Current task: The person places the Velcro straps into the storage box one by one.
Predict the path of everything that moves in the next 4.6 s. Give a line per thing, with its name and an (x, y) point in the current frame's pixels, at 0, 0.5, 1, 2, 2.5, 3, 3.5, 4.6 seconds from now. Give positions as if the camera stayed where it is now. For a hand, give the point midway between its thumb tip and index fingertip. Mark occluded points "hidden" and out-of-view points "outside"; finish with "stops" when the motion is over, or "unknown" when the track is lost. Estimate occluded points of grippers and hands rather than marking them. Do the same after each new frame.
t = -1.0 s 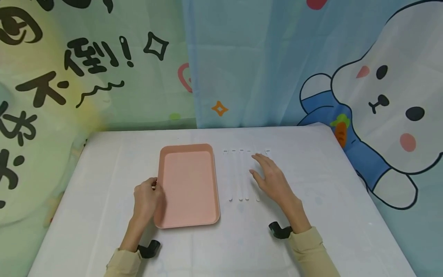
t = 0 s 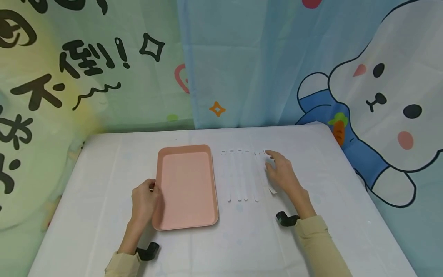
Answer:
white Velcro strap: hidden (276, 174) (276, 174) (277, 172) (277, 172) (281, 170) (278, 171) (247, 172)
right hand: (274, 156) (277, 151) (279, 148) (278, 148) (280, 145) (282, 142) (281, 141) (257, 141)

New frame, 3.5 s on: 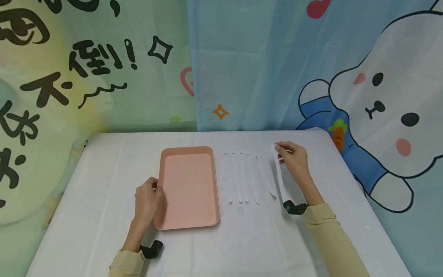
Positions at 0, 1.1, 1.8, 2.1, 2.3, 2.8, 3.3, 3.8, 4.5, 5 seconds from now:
white Velcro strap: (279, 174) (249, 174) (230, 175) (223, 176) (218, 177) (206, 178) (194, 180) (184, 184) (174, 188) (168, 192)
right hand: (282, 145) (259, 145) (241, 144) (234, 144) (228, 145) (217, 146) (207, 149) (197, 153) (187, 158) (181, 163)

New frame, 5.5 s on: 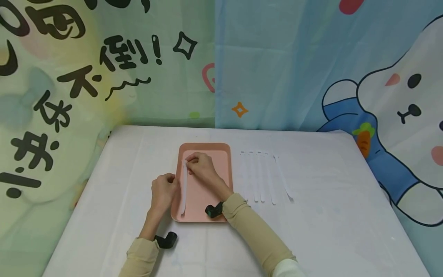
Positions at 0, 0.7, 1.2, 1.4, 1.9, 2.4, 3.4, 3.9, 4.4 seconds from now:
right hand: (197, 162) (206, 158) (223, 155) (231, 153) (250, 151) (255, 151) (252, 150) (251, 146) (252, 142)

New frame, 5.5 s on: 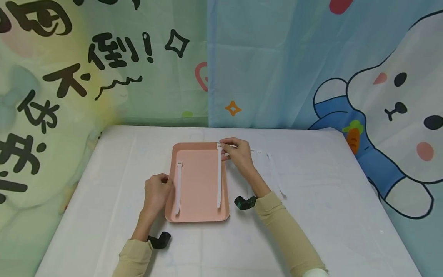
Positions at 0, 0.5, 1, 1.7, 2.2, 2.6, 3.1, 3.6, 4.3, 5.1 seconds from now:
white Velcro strap: (219, 175) (209, 180) (198, 184) (189, 187) stops
right hand: (230, 143) (219, 147) (210, 151) (201, 155) (201, 157) (207, 155) (219, 152) (235, 151) (254, 150) (255, 149)

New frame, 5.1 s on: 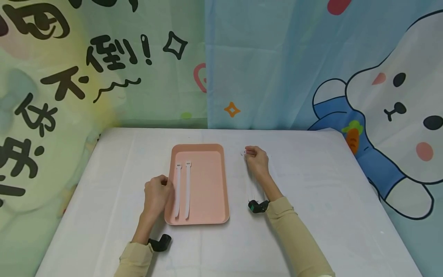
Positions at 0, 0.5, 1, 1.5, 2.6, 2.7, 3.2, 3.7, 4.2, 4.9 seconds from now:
white Velcro strap: (248, 178) (248, 177) (246, 176) (239, 176) (213, 181) (210, 182) (201, 184) (197, 188) stops
right hand: (254, 151) (253, 148) (251, 145) (247, 144) (225, 149) (223, 149) (212, 152) (208, 157) (209, 158) (218, 154)

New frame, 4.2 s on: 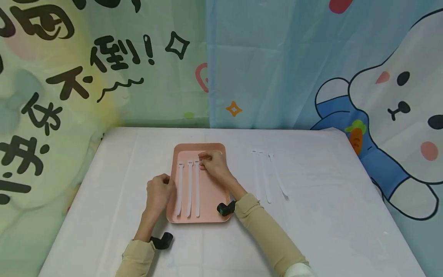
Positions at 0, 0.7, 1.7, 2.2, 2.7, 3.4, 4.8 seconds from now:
white Velcro strap: (278, 176) (278, 176) (278, 176) (278, 176) (278, 176) (279, 176) (245, 174)
right hand: (211, 157) (220, 153) (255, 154) (273, 155) (284, 154) (280, 150) (254, 146)

